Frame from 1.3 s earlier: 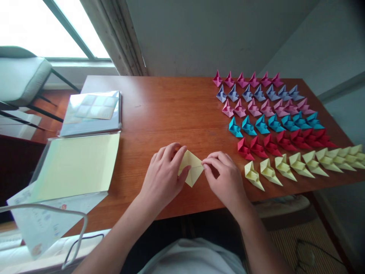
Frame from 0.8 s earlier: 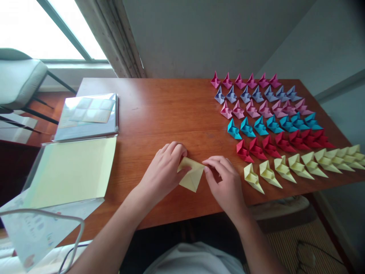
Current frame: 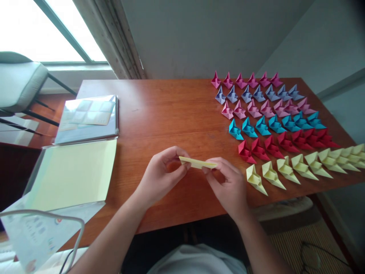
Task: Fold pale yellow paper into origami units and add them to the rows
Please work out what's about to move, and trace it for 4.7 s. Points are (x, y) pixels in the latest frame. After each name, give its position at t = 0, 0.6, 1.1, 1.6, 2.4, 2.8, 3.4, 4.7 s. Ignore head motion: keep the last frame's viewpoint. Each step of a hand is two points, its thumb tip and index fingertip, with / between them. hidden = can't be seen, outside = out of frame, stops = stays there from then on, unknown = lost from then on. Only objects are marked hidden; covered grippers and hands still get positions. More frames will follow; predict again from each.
pale yellow folded paper: (197, 163) (192, 176) (191, 168) (190, 167) (191, 175) (190, 168) (190, 168) (190, 165)
left hand: (191, 165)/(190, 164) (183, 181)/(190, 178) (184, 177)/(187, 180) (184, 172)/(188, 173) (184, 183)/(191, 181) (182, 172)/(188, 165) (182, 171)/(188, 162) (203, 196)/(196, 169)
right hand: (206, 169)/(202, 170) (204, 180)/(195, 177) (201, 175)/(197, 178) (199, 171)/(196, 175) (203, 183)/(196, 182) (200, 171)/(198, 176) (197, 166)/(198, 170) (192, 156)/(188, 158)

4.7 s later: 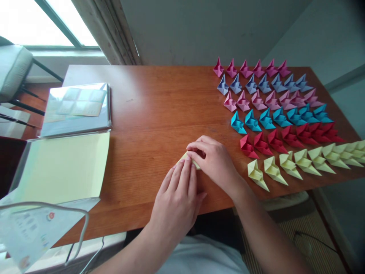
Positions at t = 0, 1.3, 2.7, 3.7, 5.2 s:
left hand: (202, 191)/(195, 164) (211, 204)/(207, 176) (212, 201)/(199, 167) (206, 205)/(199, 169) (190, 171)/(195, 158)
right hand: (191, 151)/(187, 152) (190, 151)/(187, 154) (190, 151)/(187, 153) (211, 182)/(200, 167) (203, 166)/(201, 166)

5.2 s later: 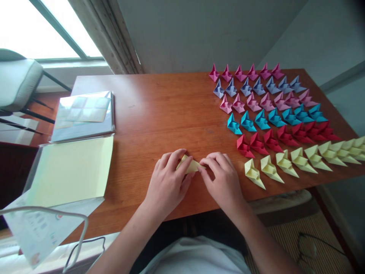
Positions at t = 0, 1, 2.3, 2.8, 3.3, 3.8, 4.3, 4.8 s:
left hand: (189, 171)/(193, 159) (190, 171)/(192, 161) (190, 171)/(192, 160) (186, 168)/(187, 155) (191, 169)/(192, 159) stops
right hand: (202, 166)/(200, 167) (209, 163)/(203, 161) (204, 165)/(201, 163) (208, 164)/(204, 154) (196, 171)/(192, 157) stops

